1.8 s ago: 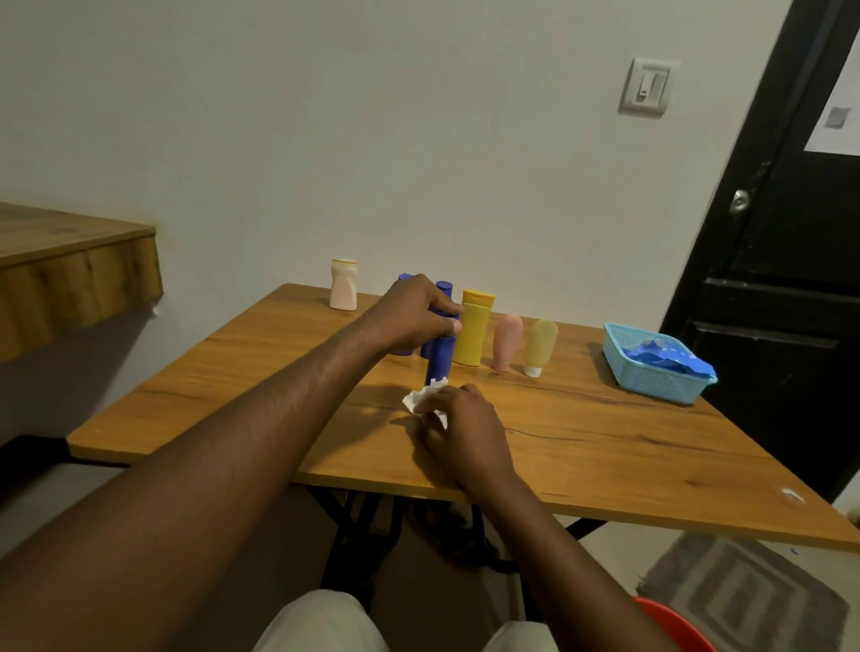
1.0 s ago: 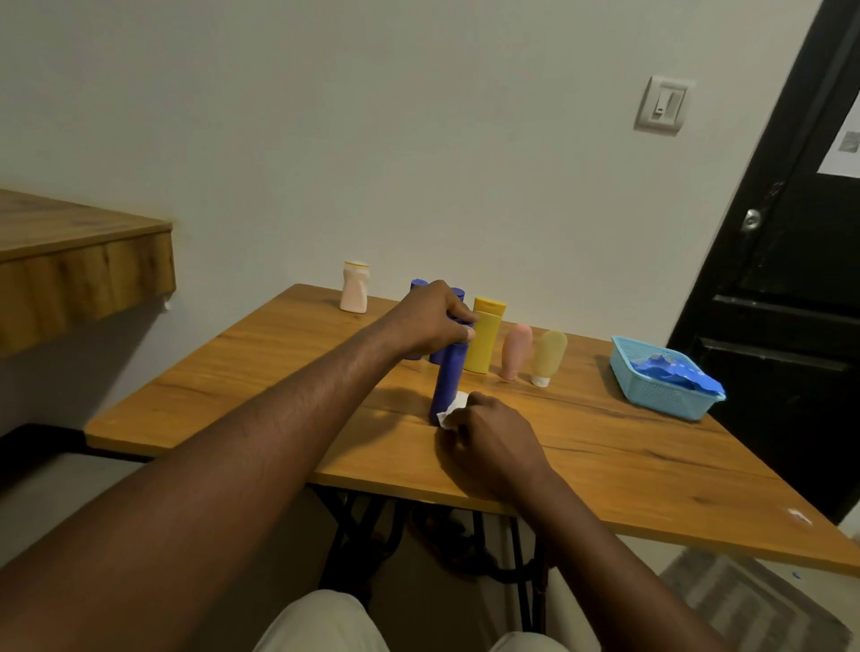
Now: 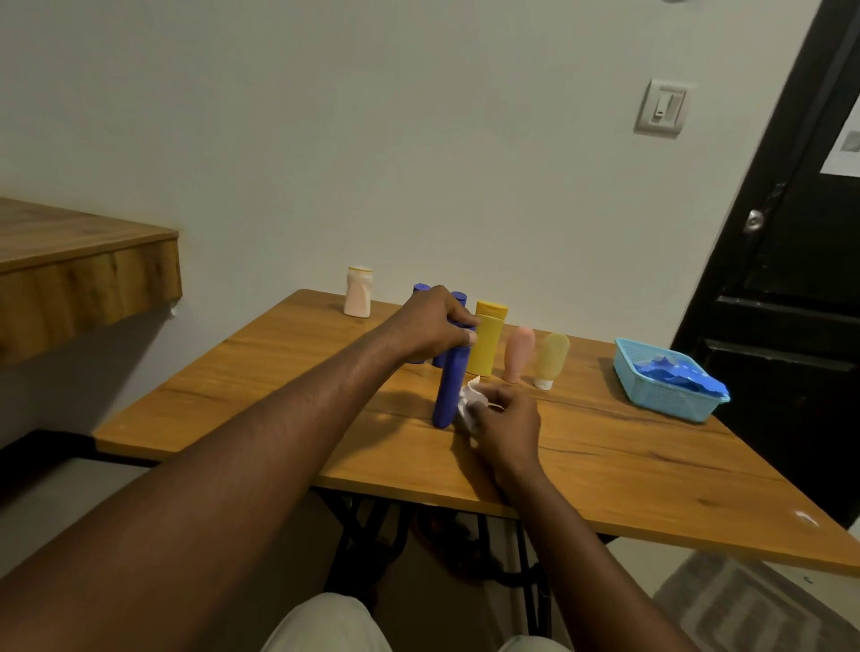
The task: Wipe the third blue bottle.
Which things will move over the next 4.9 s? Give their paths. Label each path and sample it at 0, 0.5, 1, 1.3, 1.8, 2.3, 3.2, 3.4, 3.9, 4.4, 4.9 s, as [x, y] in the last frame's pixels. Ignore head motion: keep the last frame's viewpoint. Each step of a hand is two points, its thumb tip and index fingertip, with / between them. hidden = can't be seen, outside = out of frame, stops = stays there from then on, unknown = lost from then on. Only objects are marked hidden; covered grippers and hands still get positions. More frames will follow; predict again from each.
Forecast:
white wet wipe: [470, 402] [462, 391] [468, 385] [472, 352] [470, 360] [499, 342] [467, 337] [473, 349] [470, 373] [464, 397] [471, 363]
right hand: [478, 399]/[472, 388] [432, 418]/[461, 381] [451, 406]/[453, 377] [466, 362]/[455, 329] [460, 375]/[450, 351] [498, 348]/[489, 333] [428, 355]/[458, 317] [466, 355]/[455, 354] [461, 380]/[448, 375] [457, 387]/[443, 371] [478, 360]/[472, 346]

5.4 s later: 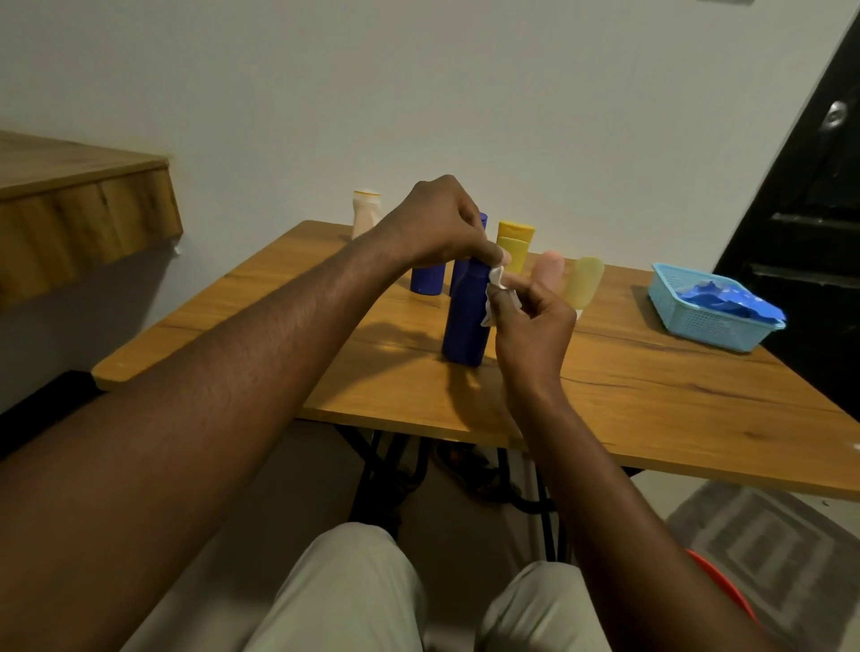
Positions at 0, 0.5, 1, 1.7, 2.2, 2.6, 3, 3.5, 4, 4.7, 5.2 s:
white wet wipe: [494, 290] [477, 310] [444, 341] [480, 327] [480, 337] [484, 324] [478, 235] [465, 234] [472, 240] [507, 261] [484, 308]
left hand: [502, 254]/[480, 250] [498, 251]/[466, 242] [496, 252]/[469, 237] [501, 250]/[469, 240] [497, 253]/[465, 245] [489, 254]/[482, 242] [488, 263]/[477, 255] [484, 263]/[470, 242] [485, 264]/[473, 244] [488, 264]/[472, 247] [492, 263]/[472, 245]
right hand: [503, 285]/[501, 271] [485, 301]/[482, 294] [448, 348]/[443, 335] [491, 309]/[478, 314] [487, 323]/[472, 317] [498, 312]/[494, 303] [496, 259]/[481, 238] [497, 266]/[470, 237] [507, 261]/[476, 230] [524, 262]/[511, 233] [486, 316]/[471, 298]

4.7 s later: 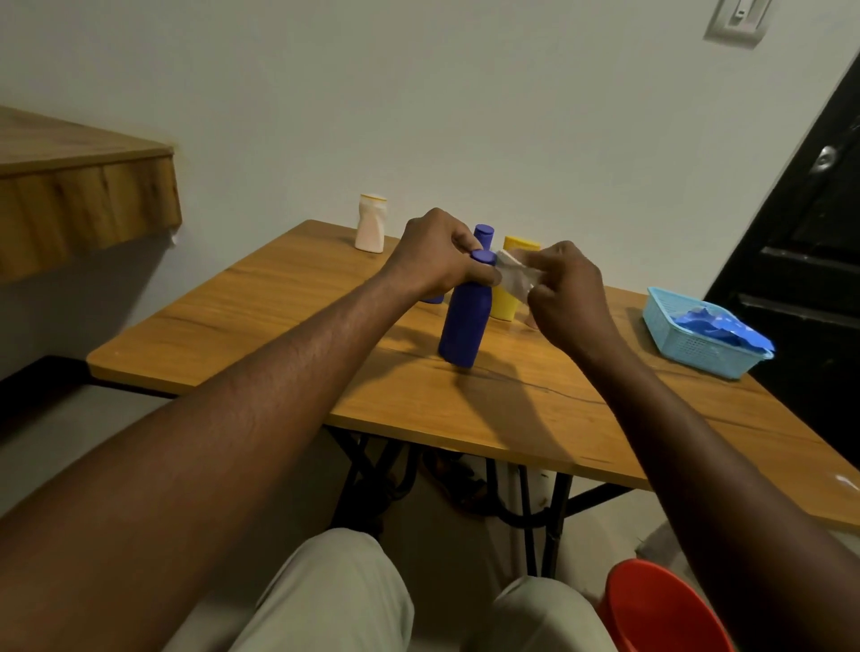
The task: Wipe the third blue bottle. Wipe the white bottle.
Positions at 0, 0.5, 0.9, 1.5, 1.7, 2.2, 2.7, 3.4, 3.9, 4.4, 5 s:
blue bottle: [468, 316] [466, 314] [466, 315] [467, 313] [465, 314] [467, 318] [458, 305] [395, 226] [394, 258] [396, 267] [397, 266]
white wet wipe: [515, 276] [489, 321] [484, 331] [484, 337] [496, 304] [492, 321] [480, 296] [416, 168] [406, 199] [411, 212] [409, 205]
left hand: [496, 277]/[481, 259] [501, 276]/[481, 257] [503, 279]/[478, 264] [501, 277]/[476, 266] [501, 274]/[477, 263] [512, 280]/[485, 264] [462, 288]/[459, 268] [384, 196]/[385, 182] [383, 229]/[385, 214] [387, 238]/[391, 224] [379, 246]/[378, 220]
right hand: [532, 278]/[521, 248] [490, 328]/[477, 309] [473, 326]/[479, 323] [468, 343]/[473, 320] [491, 314]/[488, 296] [483, 306]/[487, 295] [472, 284]/[473, 292] [407, 161]/[407, 141] [399, 194]/[398, 189] [408, 210]/[405, 205] [401, 201]/[400, 197]

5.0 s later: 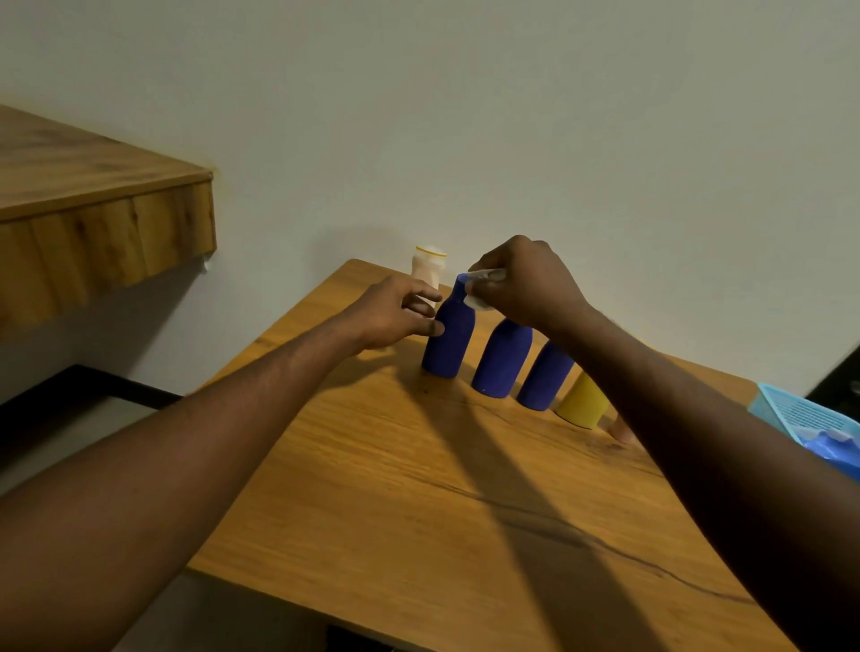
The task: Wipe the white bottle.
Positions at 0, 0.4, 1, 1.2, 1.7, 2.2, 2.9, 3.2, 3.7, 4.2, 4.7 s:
blue bottle: [450, 331] [482, 350] stops
white bottle: [427, 270] [427, 270] [425, 279] [424, 281] [405, 288] [450, 368] [544, 498] [539, 500] [535, 504] [550, 493] [545, 500]
white wet wipe: [482, 286] [465, 239] [446, 240] [445, 239] [437, 220] [488, 293] [578, 469] [577, 466] [577, 473] [619, 471] [613, 503]
left hand: [439, 330]/[439, 292] [410, 271]/[417, 254] [433, 271]/[427, 236] [428, 270]/[425, 242] [419, 271]/[398, 233] [480, 352]/[462, 313] [584, 498]/[578, 440] [570, 494]/[570, 441] [562, 491]/[566, 441] [594, 502]/[575, 409] [595, 467]/[588, 431]
right hand: [474, 283]/[472, 275] [482, 239]/[467, 208] [456, 234]/[450, 222] [454, 232]/[448, 220] [446, 215]/[443, 207] [508, 301]/[493, 278] [594, 515]/[584, 462] [584, 524]/[573, 465] [578, 542]/[556, 465] [647, 491]/[641, 445] [633, 507]/[584, 501]

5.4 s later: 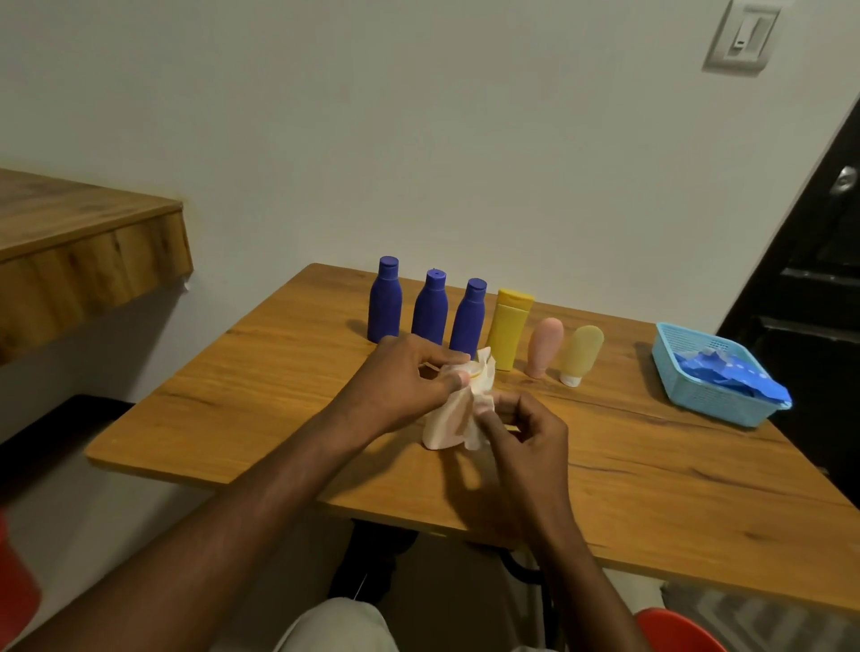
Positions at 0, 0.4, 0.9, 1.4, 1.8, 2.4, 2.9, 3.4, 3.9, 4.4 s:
white wet wipe: [474, 399] [471, 415] [461, 417] [484, 390] [478, 386] [477, 405] [474, 425] [467, 431] [470, 431] [465, 366]
left hand: [463, 375]/[467, 348] [466, 372]/[469, 353] [466, 373]/[469, 355] [468, 378]/[471, 355] [465, 373]/[466, 351] [448, 369]/[472, 350] [481, 381]/[475, 345] [473, 382]/[473, 348] stops
right hand: [485, 405]/[478, 399] [461, 419]/[469, 419] [463, 430]/[457, 425] [487, 404]/[484, 386] [486, 394]/[485, 373] [482, 401]/[479, 388] [481, 418]/[463, 394] [483, 409]/[446, 404] [497, 372]/[441, 370] [508, 341]/[438, 356]

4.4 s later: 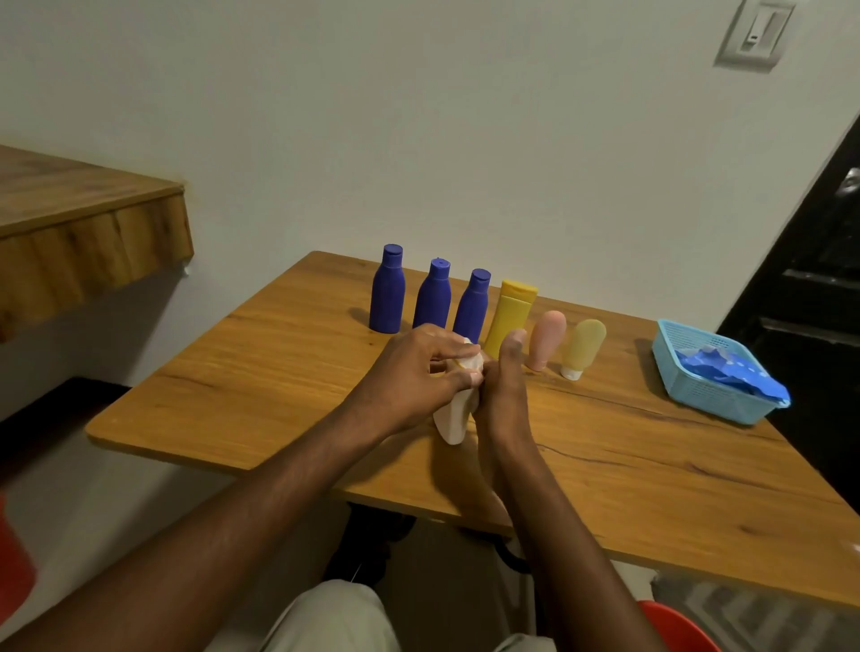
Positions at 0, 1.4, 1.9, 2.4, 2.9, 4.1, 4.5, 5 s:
white bottle: [456, 401] [443, 393] [439, 393] [444, 392] [448, 391] [449, 395] [448, 388] [448, 405]
white wet wipe: [470, 355] [472, 392] [461, 376] [473, 388] [450, 415] [466, 372] [466, 362] [483, 412]
left hand: [478, 373]/[477, 338] [429, 365]/[467, 347] [451, 370]/[464, 342] [442, 368]/[464, 349] [470, 377]/[464, 350] [462, 379]/[461, 351] stops
right hand: [514, 330]/[443, 344] [473, 411]/[449, 378] [443, 393]/[453, 346] [448, 412]/[462, 360] [431, 423]/[450, 372] [426, 418]/[459, 341] [415, 412]/[441, 350] [477, 409]/[460, 386]

